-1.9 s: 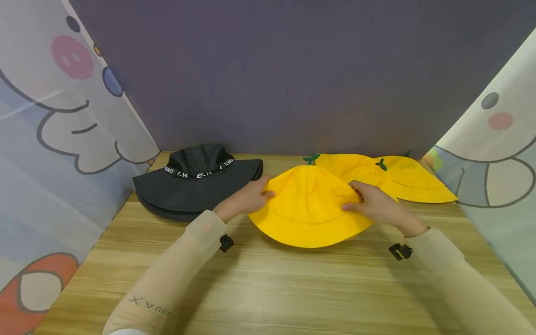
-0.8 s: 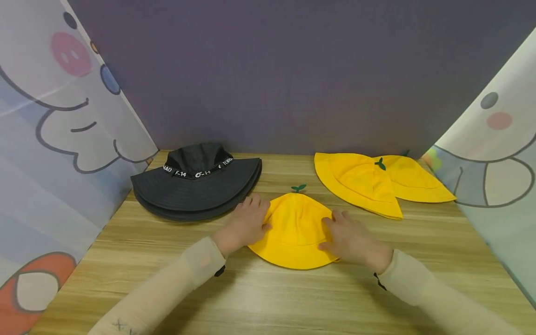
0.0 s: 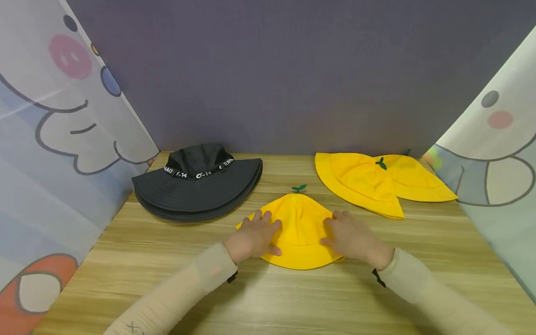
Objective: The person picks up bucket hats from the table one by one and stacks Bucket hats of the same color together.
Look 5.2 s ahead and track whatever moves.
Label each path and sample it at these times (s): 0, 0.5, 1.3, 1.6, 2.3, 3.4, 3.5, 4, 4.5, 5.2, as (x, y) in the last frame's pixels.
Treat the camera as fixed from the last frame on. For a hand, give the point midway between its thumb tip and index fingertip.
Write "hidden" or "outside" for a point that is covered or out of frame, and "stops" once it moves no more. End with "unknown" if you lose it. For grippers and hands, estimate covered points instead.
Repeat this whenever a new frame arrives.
yellow bucket hat with green sprout: (362, 183) (362, 183) (360, 184) (361, 184) hidden (355, 194) (355, 194) (358, 191) (355, 187) (332, 191)
left hand: (281, 245) (281, 242) (283, 241) (283, 241) (279, 240) (319, 181) (319, 183) (324, 179) (323, 174) (297, 178)
right hand: (326, 240) (367, 201) (387, 204) (388, 206) unknown

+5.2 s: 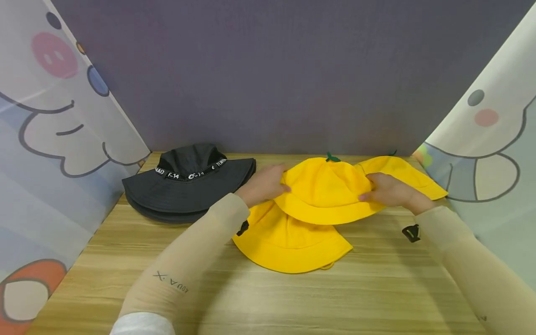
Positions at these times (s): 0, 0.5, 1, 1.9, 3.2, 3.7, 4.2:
yellow bucket hat with green sprout: (325, 190) (306, 201) (292, 218) (288, 230) (295, 232) stops
yellow bucket hat with green sprout: (402, 174) (402, 174) (402, 174) (402, 174) (402, 174) (402, 174) (383, 177)
left hand: (291, 178) (268, 190) (252, 209) (247, 224) (273, 243) stops
right hand: (364, 195) (345, 205) (331, 223) (325, 236) (320, 233) (351, 200) (394, 170)

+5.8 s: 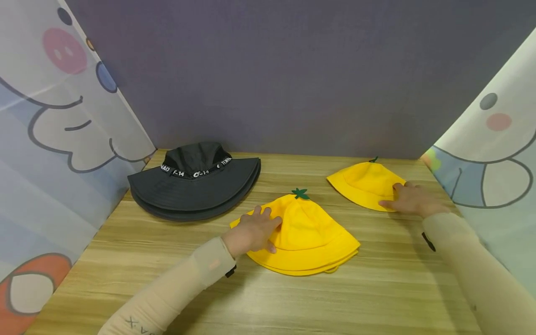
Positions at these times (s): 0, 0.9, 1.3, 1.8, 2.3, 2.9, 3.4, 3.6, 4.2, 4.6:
yellow bucket hat with green sprout: (369, 185) (363, 193) (361, 195) (362, 196) (363, 196) (365, 193) (348, 187) (337, 187) (308, 200) (296, 216)
left hand: (278, 243) (276, 244) (305, 212) (327, 186) (336, 187) (333, 184) (314, 172) (304, 172) (272, 189) (258, 208)
right hand: (394, 195) (402, 205) (400, 205) (398, 203) (401, 206) (404, 197) (385, 191) (376, 191) (344, 202) (332, 216)

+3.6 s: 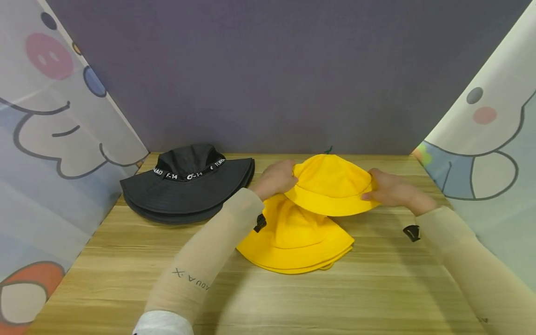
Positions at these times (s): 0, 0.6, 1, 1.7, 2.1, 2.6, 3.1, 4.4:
yellow bucket hat with green sprout: (330, 185) (301, 199) (290, 215) (288, 230) (285, 231) (289, 227) (302, 210) (332, 185)
left hand: (297, 171) (266, 189) (252, 208) (247, 229) (249, 227) (267, 243) (286, 221) (320, 194)
right hand: (368, 188) (338, 200) (326, 214) (323, 234) (311, 242) (310, 243) (322, 222) (352, 192)

